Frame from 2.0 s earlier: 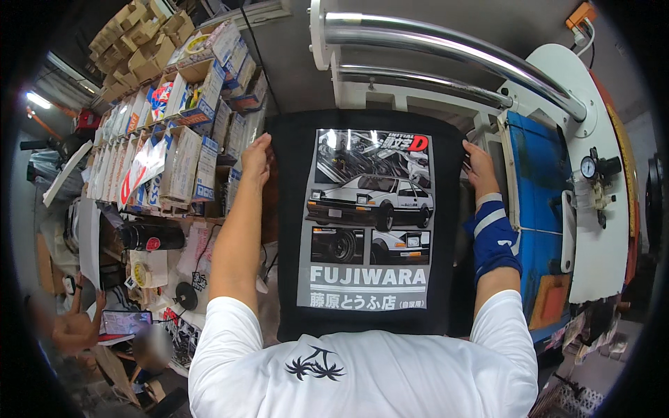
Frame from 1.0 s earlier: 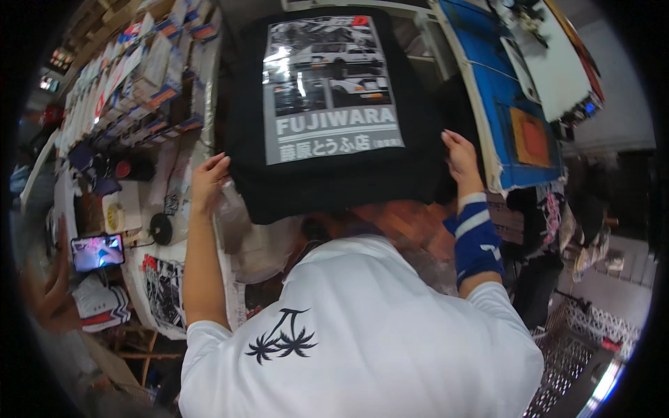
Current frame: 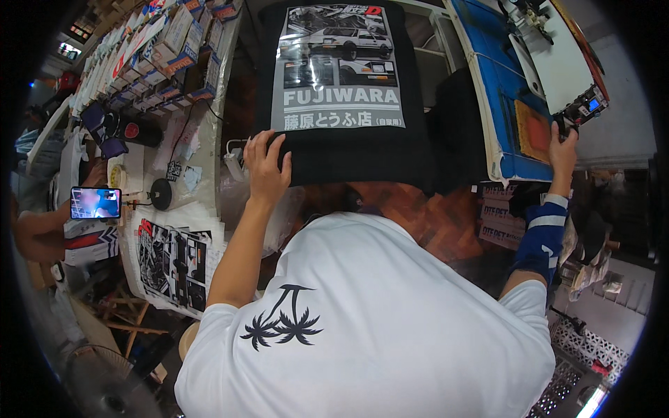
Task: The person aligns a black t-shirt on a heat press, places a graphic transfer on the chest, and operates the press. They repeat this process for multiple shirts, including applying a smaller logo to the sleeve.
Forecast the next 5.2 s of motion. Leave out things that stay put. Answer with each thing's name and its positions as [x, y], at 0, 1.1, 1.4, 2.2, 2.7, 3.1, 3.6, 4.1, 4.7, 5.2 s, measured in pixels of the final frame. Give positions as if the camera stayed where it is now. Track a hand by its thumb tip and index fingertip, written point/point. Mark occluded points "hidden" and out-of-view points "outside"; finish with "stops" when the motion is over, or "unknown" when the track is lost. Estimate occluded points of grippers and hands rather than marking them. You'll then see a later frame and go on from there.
black t-shirt with glossy Fujiwara transfer film: [341, 89] [301, 87] [343, 170] stops
blue and white sliding heat press head: [531, 78] [428, 48] [372, 37] [354, 50] stops
black t-shirt with Fujiwara print and red logo: [456, 127] [456, 127] [456, 127] [456, 127] [490, 158] [505, 173] [516, 157] [388, 239] [464, 336] [476, 410]
left hand: [287, 155]/[282, 137] [270, 130]/[266, 121] [243, 194]/[239, 187] [425, 194]/[422, 186] [468, 198]/[466, 196] [479, 202]/[480, 191] [533, 287]/[530, 285] [403, 282]/[388, 285] [483, 347]/[476, 348] [508, 416]/outside
right hand: [555, 121]/[564, 128] [448, 87]/[510, 63] [358, 79]/[411, 18] [447, 211]/[441, 207] [494, 206]/[485, 198] [530, 212]/[522, 202] [608, 206]/[610, 186] [431, 230]/[420, 222] [438, 332]/[422, 328] outside

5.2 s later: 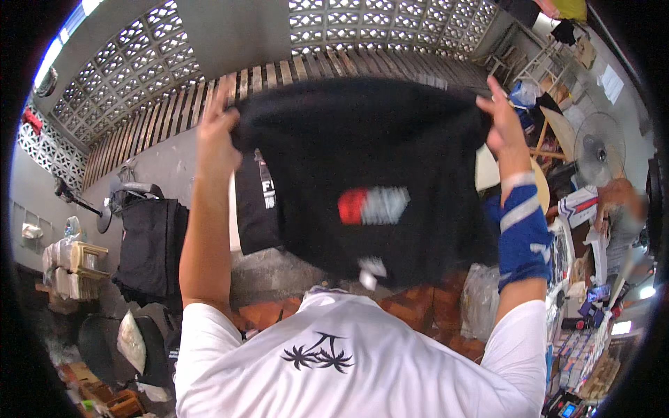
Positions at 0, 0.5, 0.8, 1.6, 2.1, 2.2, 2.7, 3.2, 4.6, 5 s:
blue and white sliding heat press head: [573, 408] [573, 408] [573, 408] [573, 408] [573, 408] [573, 408] [590, 394] [575, 388] [563, 407] outside
black t-shirt with Fujiwara print and red logo: [366, 178] [281, 74] [296, 158] [309, 154] stops
left hand: [235, 113]/[237, 80] [194, 114]/[194, 92] [241, 221]/[233, 208] [307, 173]/[295, 157] [400, 304]/[403, 298] [396, 312]/[397, 305] [423, 317]/[418, 315] [464, 290]/[457, 284] [459, 311]/[453, 305] [471, 305]/[467, 301]
right hand: [478, 97]/[486, 76] [378, 69]/[378, 59] [374, 169]/[377, 160] [430, 337]/[432, 336] [535, 373]/[537, 372] [549, 382]/[552, 382] [549, 399]/[557, 397] [549, 394]/[546, 403] [541, 403]/[535, 411] outside

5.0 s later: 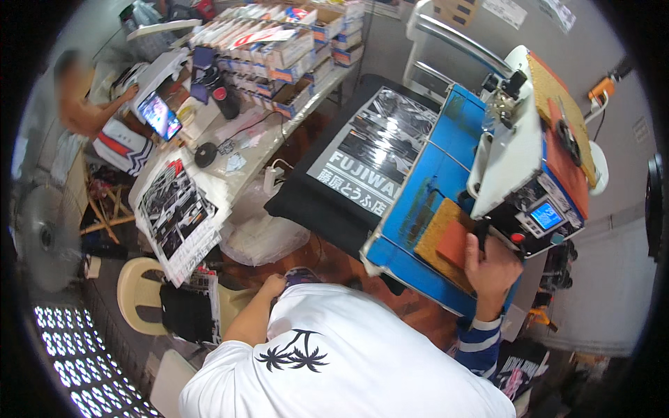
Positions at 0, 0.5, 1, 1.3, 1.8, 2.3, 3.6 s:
black t-shirt with glossy Fujiwara transfer film: [361, 157] [384, 165] [395, 164] [381, 86] [122, 409] outside outside
blue and white sliding heat press head: [491, 188] [539, 232] stops
folded black t-shirt: [186, 311] [186, 311] [186, 311] [186, 311] [186, 311] [186, 311] [175, 330]
left hand: [287, 280]/[286, 281] [280, 190]/[289, 196] [255, 149]/[260, 154] [175, 143]/[202, 122] unknown
right hand: [472, 235]/[485, 239] [543, 279]/[550, 287] [423, 277]/[424, 284] [612, 158]/[606, 146] [33, 225]/[29, 211] [167, 390]/[160, 383] [245, 294]/[249, 301]

